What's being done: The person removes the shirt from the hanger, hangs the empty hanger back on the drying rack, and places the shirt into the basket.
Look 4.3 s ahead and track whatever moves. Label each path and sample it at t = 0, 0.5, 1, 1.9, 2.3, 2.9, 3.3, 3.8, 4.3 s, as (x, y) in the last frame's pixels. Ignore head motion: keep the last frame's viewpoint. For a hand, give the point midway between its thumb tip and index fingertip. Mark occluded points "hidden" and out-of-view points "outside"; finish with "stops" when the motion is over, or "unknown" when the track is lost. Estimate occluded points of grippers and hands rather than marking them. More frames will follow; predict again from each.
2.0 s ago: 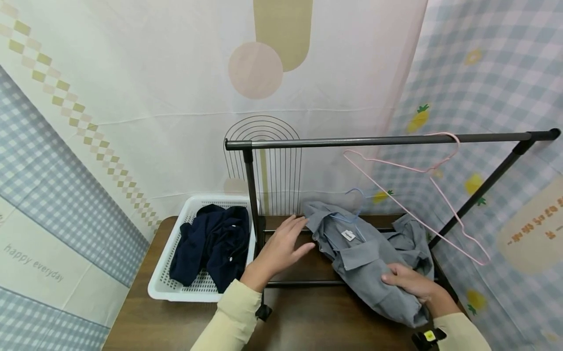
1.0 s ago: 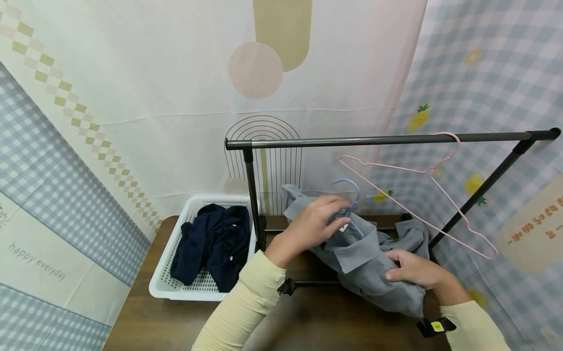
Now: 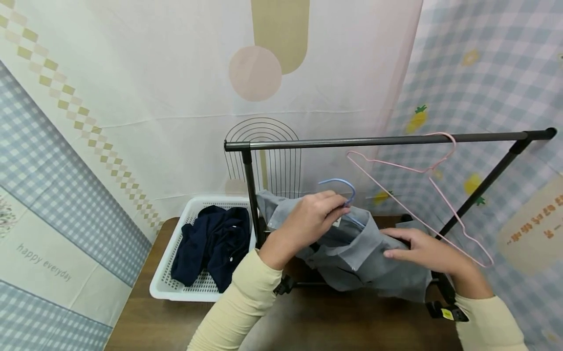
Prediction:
gray collared shirt: (354, 253) (359, 252) (334, 247) (317, 247) (315, 248) (315, 249) (314, 251) (316, 252) (318, 254)
blue wire hanger: (348, 219) (362, 217) (327, 201) (308, 195) (301, 197) (299, 198) (294, 203) (293, 206) (294, 207)
left hand: (352, 209) (364, 207) (330, 189) (311, 180) (307, 173) (307, 174) (301, 172) (301, 174) (302, 177)
right hand: (382, 241) (393, 234) (369, 218) (332, 201) (329, 200) (331, 203) (337, 205) (349, 210) (356, 214)

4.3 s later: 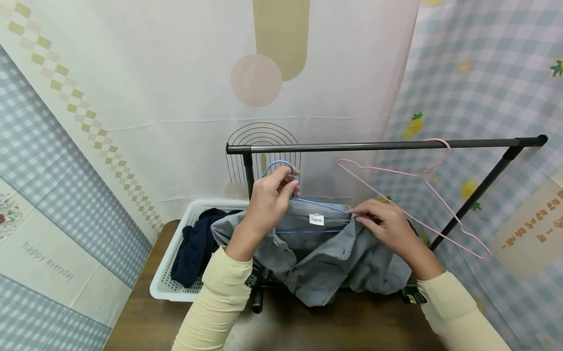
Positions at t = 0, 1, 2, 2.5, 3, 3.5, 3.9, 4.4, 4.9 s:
gray collared shirt: (317, 254) (319, 256) (320, 258) (321, 259) (320, 259) (323, 263) (323, 263) (324, 266) (324, 267)
blue wire hanger: (294, 209) (293, 209) (295, 212) (295, 213) (294, 213) (296, 214) (301, 213) (308, 216) (311, 216)
left hand: (302, 179) (299, 182) (304, 184) (302, 185) (301, 184) (303, 186) (309, 187) (317, 189) (319, 190)
right hand: (354, 216) (369, 220) (379, 229) (380, 229) (380, 230) (380, 237) (377, 235) (374, 230) (362, 227)

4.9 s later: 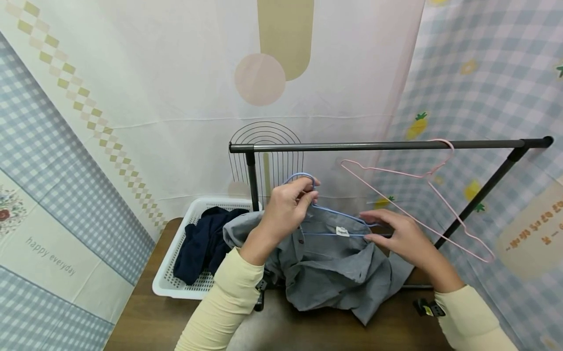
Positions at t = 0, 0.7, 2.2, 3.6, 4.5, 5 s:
gray collared shirt: (325, 266) (327, 268) (328, 268) (319, 270) (325, 277) (327, 278)
blue wire hanger: (312, 215) (317, 217) (325, 218) (370, 215) (401, 192) (410, 188)
left hand: (321, 189) (329, 192) (307, 214) (286, 204) (315, 230) (319, 237)
right hand: (364, 227) (356, 237) (364, 241) (418, 247) (434, 233) (436, 230)

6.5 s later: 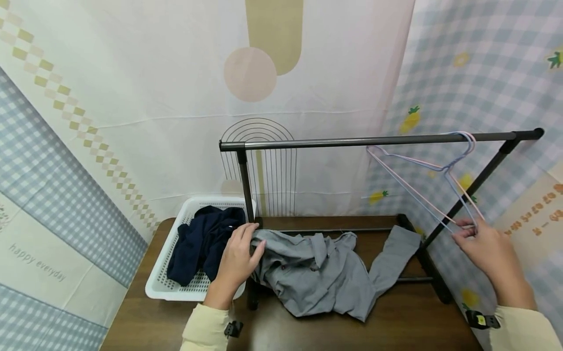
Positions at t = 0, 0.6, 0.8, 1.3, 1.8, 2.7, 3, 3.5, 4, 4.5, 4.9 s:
gray collared shirt: (323, 273) (323, 273) (323, 273) (323, 273) (324, 275) (322, 276) (320, 276) (318, 274) (309, 272) stops
left hand: (264, 232) (277, 245) (283, 250) (294, 265) (300, 270) (304, 273) (304, 274) (304, 273) (304, 275) (302, 271) (310, 274)
right hand: (456, 229) (462, 227) (439, 229) (382, 242) (379, 252) (377, 259) (377, 262) (373, 243) (326, 258) (306, 262) (311, 254)

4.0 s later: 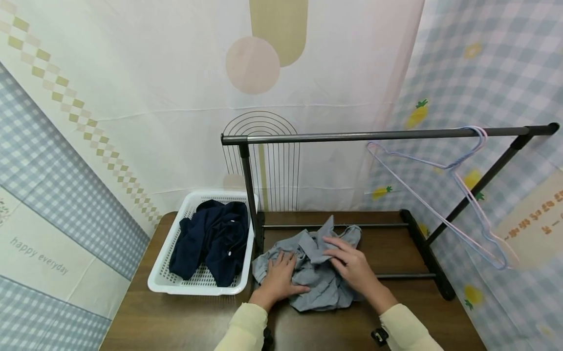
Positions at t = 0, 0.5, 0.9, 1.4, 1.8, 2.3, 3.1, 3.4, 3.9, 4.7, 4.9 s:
right hand: (328, 255) (308, 258) (314, 250) (317, 265) (315, 274) (318, 270) (318, 265) (319, 263) (320, 261) (314, 260) (314, 260)

